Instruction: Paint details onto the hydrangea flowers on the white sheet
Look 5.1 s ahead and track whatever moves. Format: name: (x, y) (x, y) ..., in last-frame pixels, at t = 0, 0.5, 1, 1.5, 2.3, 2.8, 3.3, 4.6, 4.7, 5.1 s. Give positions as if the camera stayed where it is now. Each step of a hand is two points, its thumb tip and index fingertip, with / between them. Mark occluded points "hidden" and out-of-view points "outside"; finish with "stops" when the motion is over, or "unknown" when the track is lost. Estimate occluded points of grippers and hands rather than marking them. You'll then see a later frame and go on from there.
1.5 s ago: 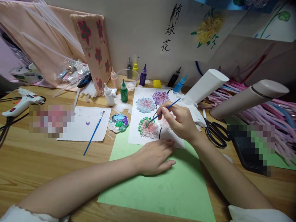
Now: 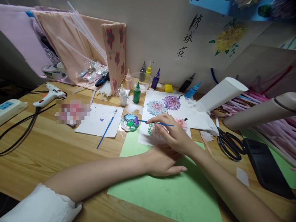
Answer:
thin blue paintbrush: (156, 123) (163, 116) (190, 122) (188, 122) (189, 122) (192, 124) (179, 126) (187, 122) (167, 124) (150, 119)
right hand: (156, 125)/(147, 125) (165, 115)/(155, 119) (190, 119)/(182, 127) (189, 118)/(181, 125) (189, 118)/(180, 126) (190, 121)/(180, 128) (179, 124)/(172, 130) (182, 120)/(173, 124) (169, 124)/(161, 125) (147, 120)/(143, 122)

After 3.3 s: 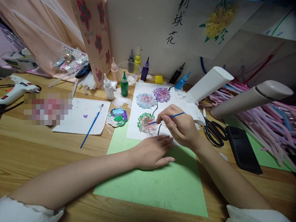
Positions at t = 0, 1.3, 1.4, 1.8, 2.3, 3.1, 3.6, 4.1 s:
thin blue paintbrush: (166, 118) (173, 115) (153, 117) (136, 113) (171, 108) (164, 111) (139, 116) (158, 107)
left hand: (175, 162)/(175, 146) (175, 163)/(173, 146) (175, 163)/(172, 148) (175, 163)/(169, 149) (176, 163)/(173, 147) (176, 163)/(173, 147) (174, 161)/(172, 148) (175, 161)/(174, 146)
right hand: (166, 117)/(159, 124) (169, 113)/(160, 118) (155, 117)/(148, 119) (133, 114)/(129, 116) (168, 105)/(164, 113) (163, 110)/(162, 117) (140, 117)/(134, 117) (163, 107)/(155, 108)

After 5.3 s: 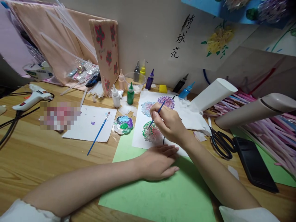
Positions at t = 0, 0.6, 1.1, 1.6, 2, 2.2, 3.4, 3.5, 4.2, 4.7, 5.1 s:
thin blue paintbrush: (156, 115) (153, 116) (156, 114) (155, 114) (156, 115) (144, 119) (185, 129) (184, 129) (180, 131) (187, 133) (182, 132)
right hand: (154, 112)/(153, 119) (151, 111)/(152, 118) (153, 110)/(153, 117) (153, 111)/(153, 118) (153, 113)/(152, 120) (144, 118)/(141, 122) (187, 127)/(180, 128) (185, 127)/(178, 128) (181, 130)/(176, 131) (186, 133)/(180, 133) (182, 132)/(176, 132)

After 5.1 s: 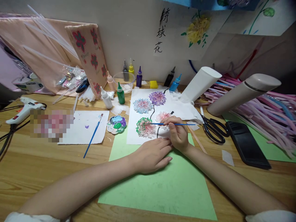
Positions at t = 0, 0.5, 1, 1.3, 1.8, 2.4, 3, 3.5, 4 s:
thin blue paintbrush: (171, 124) (174, 123) (172, 121) (175, 122) (169, 124) (129, 122) (140, 118) (188, 124) (181, 127)
left hand: (173, 160)/(174, 150) (173, 160)/(175, 148) (173, 160)/(175, 149) (173, 161)/(175, 148) (173, 162)/(170, 153) (169, 160)/(171, 151) (169, 159)/(167, 154) (171, 158)/(174, 148) (171, 158)/(175, 147)
right hand: (171, 124)/(165, 125) (176, 122)/(169, 123) (172, 121)/(167, 121) (176, 121)/(171, 120) (167, 123)/(160, 124) (126, 122)/(123, 126) (140, 118)/(133, 120) (193, 124)/(188, 124) (183, 126)/(178, 126)

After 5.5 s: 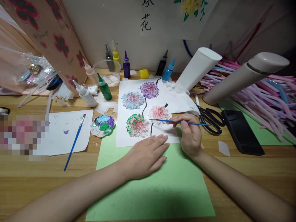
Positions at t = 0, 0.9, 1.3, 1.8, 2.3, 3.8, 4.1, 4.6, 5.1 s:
thin blue paintbrush: (178, 122) (180, 122) (181, 123) (178, 122) (174, 124) (123, 122) (177, 125) stops
left hand: (167, 159)/(170, 146) (167, 159)/(170, 146) (166, 159)/(170, 145) (167, 159)/(170, 146) (167, 160)/(170, 145) (165, 159)/(163, 153) (167, 158)/(169, 146) (165, 156)/(171, 144) (165, 156)/(170, 144)
right hand: (183, 121)/(174, 121) (184, 121)/(178, 121) (183, 122)/(177, 123) (180, 122)/(174, 123) (175, 125)/(169, 125) (122, 123)/(115, 127) (177, 126)/(170, 125) (172, 127)/(166, 127) (172, 127)/(168, 128)

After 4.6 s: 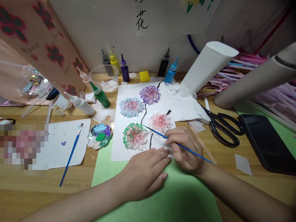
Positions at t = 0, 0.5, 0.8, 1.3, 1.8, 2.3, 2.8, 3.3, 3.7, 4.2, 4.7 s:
thin blue paintbrush: (178, 144) (177, 142) (180, 143) (182, 146) (183, 152) (103, 144) (150, 143) (180, 137) (178, 135) (178, 131) (178, 131)
left hand: (166, 175)/(173, 160) (166, 175)/(173, 159) (167, 175)/(173, 160) (166, 175)/(172, 160) (168, 178)/(171, 162) (166, 179)/(168, 165) (165, 177)/(165, 169) (163, 174)/(170, 162) stops
right hand: (173, 143)/(166, 144) (174, 142)/(168, 144) (174, 143)/(168, 145) (177, 144)/(171, 146) (181, 155)/(169, 152) (101, 145)/(98, 150) (154, 142)/(146, 146) (182, 135)/(179, 139) (181, 133)/(178, 137) (182, 128)/(179, 131) (181, 127)/(179, 130)

